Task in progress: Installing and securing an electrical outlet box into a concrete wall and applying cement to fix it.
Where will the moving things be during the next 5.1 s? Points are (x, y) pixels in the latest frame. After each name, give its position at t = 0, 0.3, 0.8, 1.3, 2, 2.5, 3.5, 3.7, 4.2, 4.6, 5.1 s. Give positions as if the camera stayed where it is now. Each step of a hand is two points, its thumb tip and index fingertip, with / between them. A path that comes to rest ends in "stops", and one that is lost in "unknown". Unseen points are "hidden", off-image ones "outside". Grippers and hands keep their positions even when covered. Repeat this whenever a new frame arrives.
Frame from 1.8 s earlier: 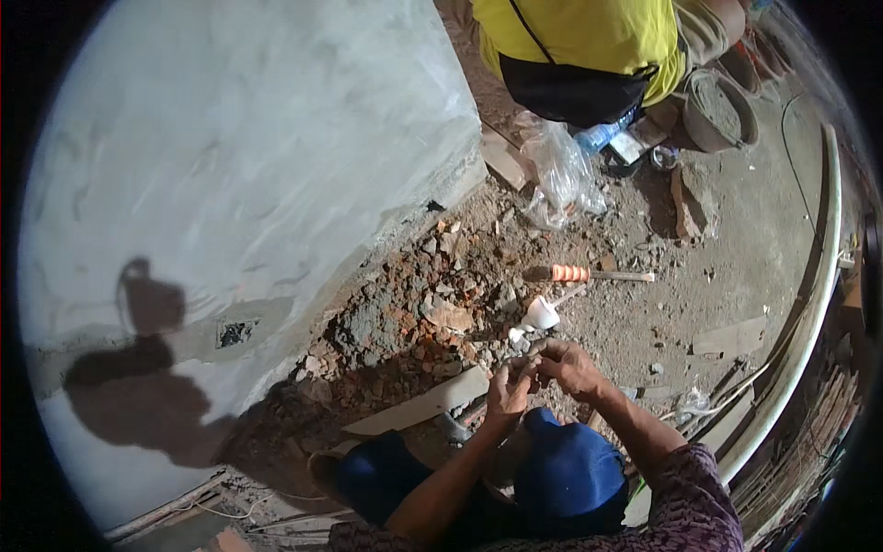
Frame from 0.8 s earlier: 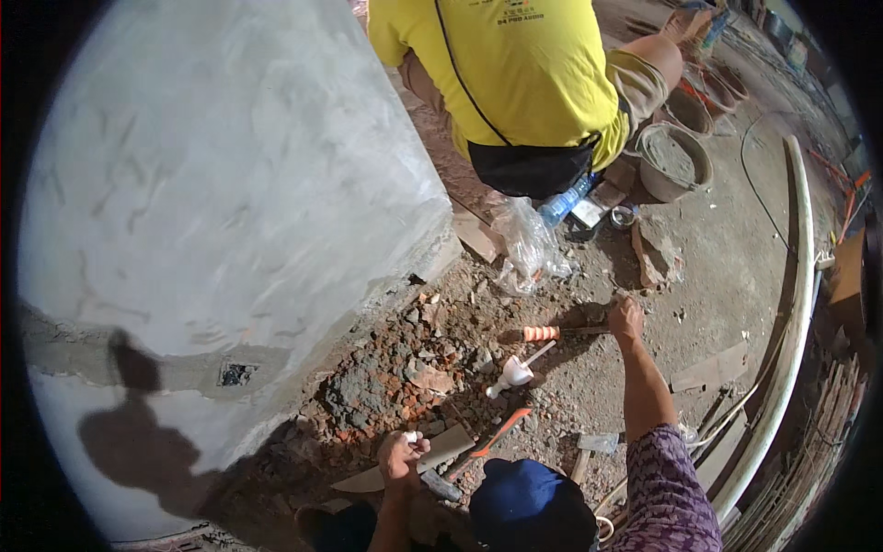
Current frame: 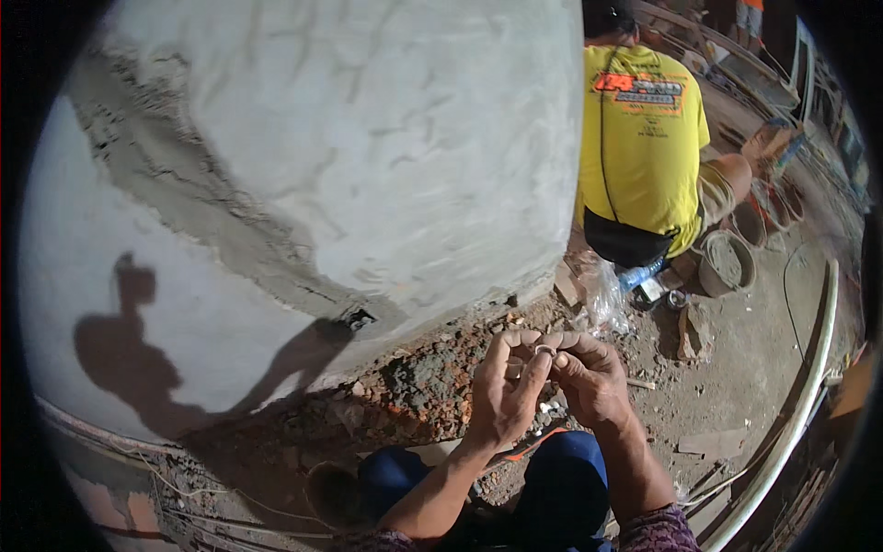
small white plastic pipe ring: (544, 352) (486, 325) (471, 353) (425, 385) (446, 390) (465, 385) (484, 374) (481, 374) (465, 357) (304, 303) hidden
left hand: (545, 351)/(539, 340) (470, 319)/(492, 322) (464, 347)/(473, 332) (416, 381)/(444, 371) (436, 384)/(458, 383) (457, 382)/(470, 392) (487, 384)/(490, 345) (483, 382)/(491, 351) (460, 357)/(463, 336) (263, 307)/(288, 296) unknown
right hand: (564, 355)/(551, 343) (511, 329)/(502, 327) (470, 356)/(473, 339) (443, 400)/(460, 384) (463, 407)/(471, 394) (475, 398)/(478, 375) (496, 387)/(498, 359) (492, 388)/(497, 363) (473, 361)/(477, 349) (347, 307)/(339, 293) unknown

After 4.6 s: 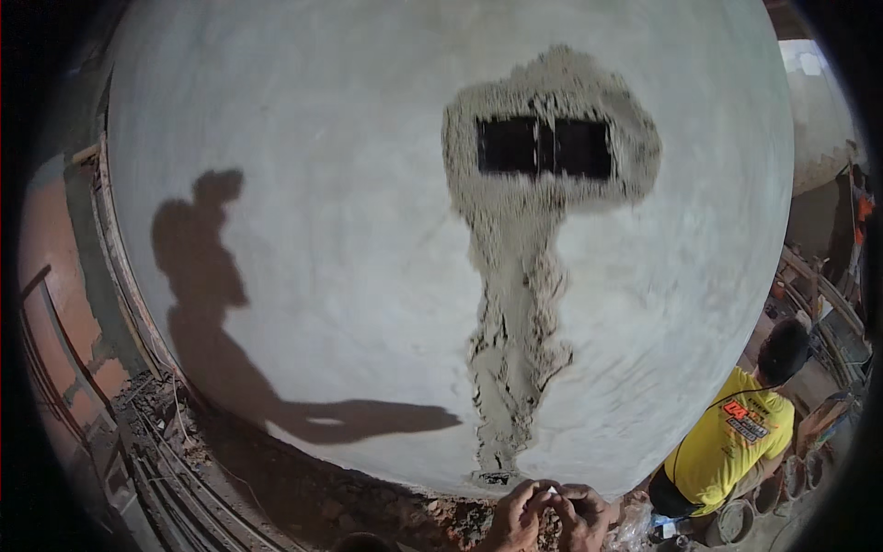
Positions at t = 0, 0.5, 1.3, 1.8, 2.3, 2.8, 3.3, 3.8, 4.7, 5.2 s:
small white plastic pipe ring: (553, 491) (567, 350) (575, 184) (572, 184) (568, 184) (564, 183) (587, 223) (583, 232) (555, 217) (559, 181)
left hand: (549, 491)/(551, 487) (569, 358)/(567, 353) (545, 175)/(519, 185) (551, 190)/(535, 200) (538, 191)/(534, 197) (515, 197)/(506, 191) (602, 229)/(585, 222) (586, 236)/(579, 244) (556, 218)/(552, 215) (524, 198)/(516, 196)
right hand: (565, 498)/(565, 491) (587, 358)/(585, 364) (594, 191)/(586, 199) (578, 184)/(571, 188) (574, 194)/(565, 195) (580, 191)/(574, 199) (613, 231)/(605, 239) (610, 230)/(597, 242) (577, 228)/(566, 236) (578, 192)/(569, 195)

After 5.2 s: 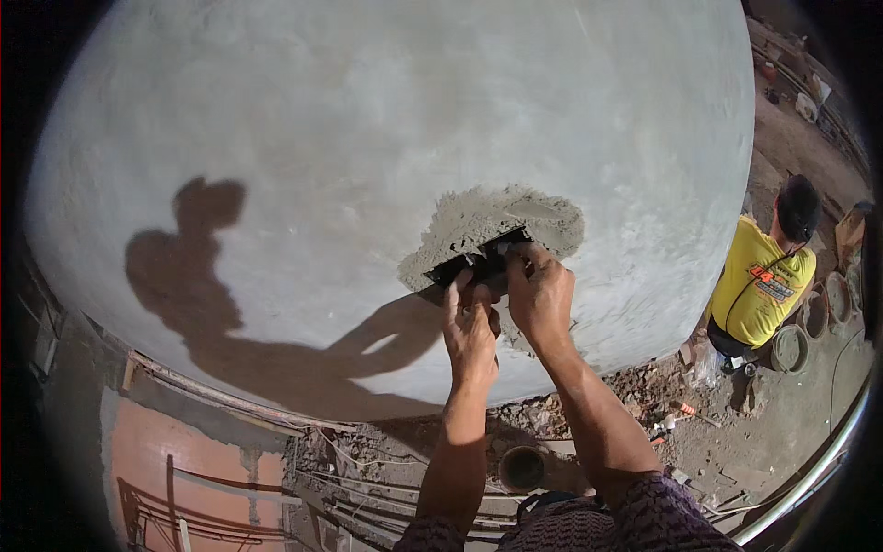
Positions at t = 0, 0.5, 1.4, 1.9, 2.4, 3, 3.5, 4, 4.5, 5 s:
left hand: (484, 288)/(477, 272) (492, 273)/(490, 264) (495, 267)/(497, 266) (498, 267)/(498, 264) (496, 269)/(497, 265) (495, 270)/(491, 265) (489, 269)/(488, 270) (480, 267)/(480, 266) (483, 264)/(482, 267) (487, 265)/(488, 267)
right hand: (521, 255)/(516, 252) (517, 255)/(515, 252) (519, 252)/(509, 247) (518, 253)/(511, 248) (516, 261)/(506, 250) (510, 261)/(506, 247) (517, 263)/(509, 245) (504, 265)/(499, 247) (506, 260)/(498, 248) (517, 259)/(505, 250)

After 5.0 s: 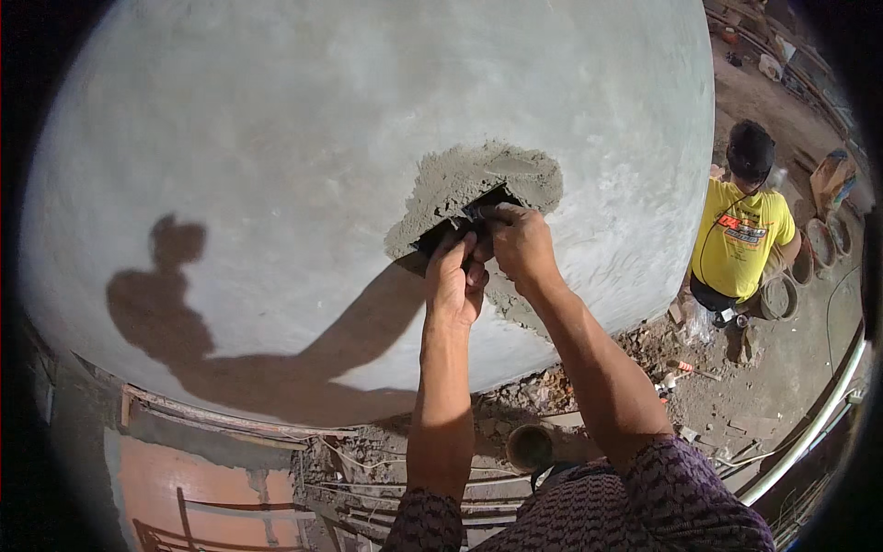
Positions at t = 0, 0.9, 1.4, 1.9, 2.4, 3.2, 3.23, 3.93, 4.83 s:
small white plastic pipe ring: (476, 214) (483, 212) (488, 210) (509, 275) (502, 299) (499, 307) (498, 306) hidden (501, 280)
left hand: (472, 232)/(473, 234) (479, 229)/(478, 228) (476, 231)/(475, 228) (501, 278)/(518, 274) (498, 299)/(513, 295) (496, 310)/(507, 314) (496, 310)/(508, 314) (506, 301)/(519, 305) (471, 265)/(485, 264)
right hand: (501, 224)/(487, 217) (504, 220)/(492, 211) (504, 220)/(498, 216) (532, 283)/(523, 275) (513, 310)/(511, 288) (515, 318)/(505, 305) (513, 318)/(504, 304) (527, 330)/(526, 316) (510, 287)/(510, 263)

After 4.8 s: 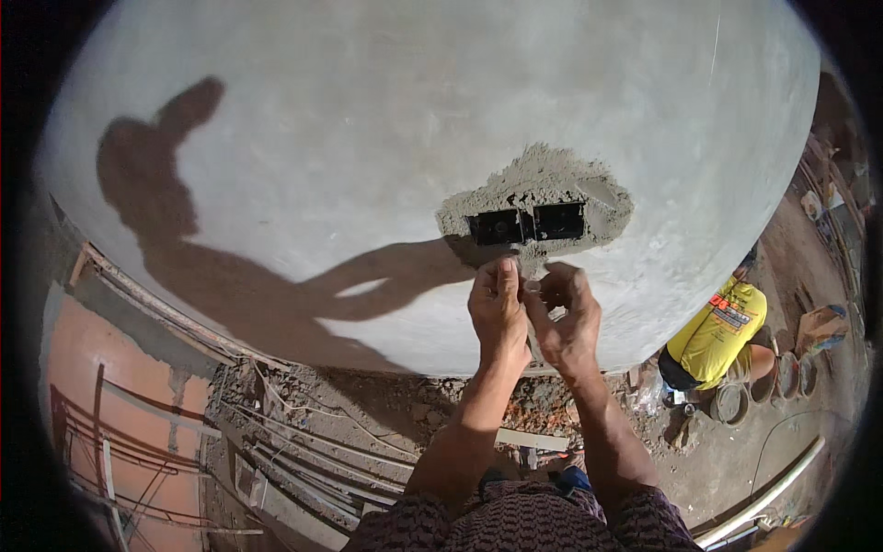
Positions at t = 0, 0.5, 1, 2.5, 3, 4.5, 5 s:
small white plastic pipe ring: (531, 286) (525, 270) (524, 263) (531, 263) (525, 267) (518, 262) (527, 263)
left hand: (507, 259)/(519, 264) (505, 231)/(499, 233) (501, 228)/(497, 227) (498, 230)/(499, 224) (496, 234)/(501, 228) (492, 236)/(501, 233) (485, 234)/(482, 220)
right hand: (536, 296)/(547, 274) (543, 268)/(542, 223) (540, 262)/(531, 224) (552, 265)/(539, 229) (545, 267)/(532, 226) (539, 255)/(525, 225) (536, 251)/(522, 237)

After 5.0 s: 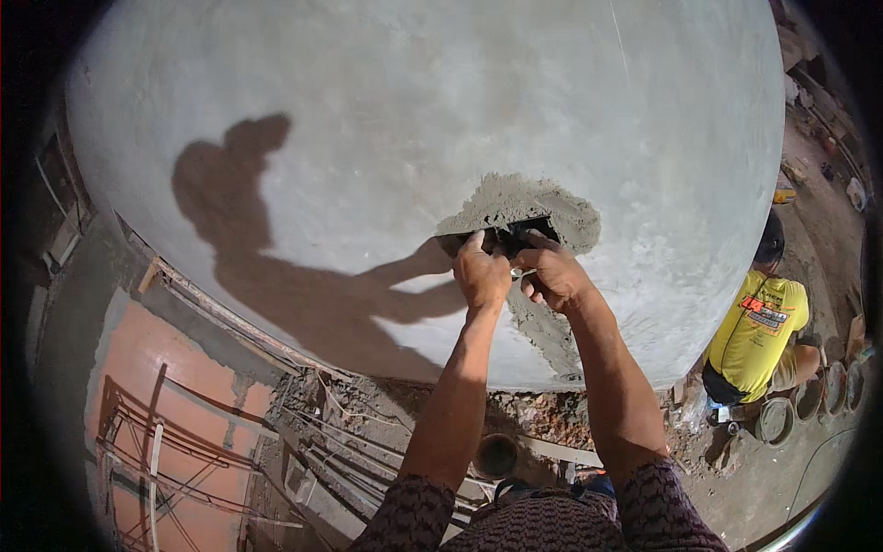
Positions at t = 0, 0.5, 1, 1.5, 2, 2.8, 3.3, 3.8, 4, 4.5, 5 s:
left hand: (491, 248)/(489, 236) (497, 247)/(496, 235) (497, 246)/(497, 229) (496, 248)/(497, 229) (499, 240)/(498, 232) (502, 242)/(501, 233) (506, 247)/(503, 235) (503, 251)/(501, 241) (500, 246)/(495, 239) (505, 254)/(504, 238) (507, 251)/(507, 241)

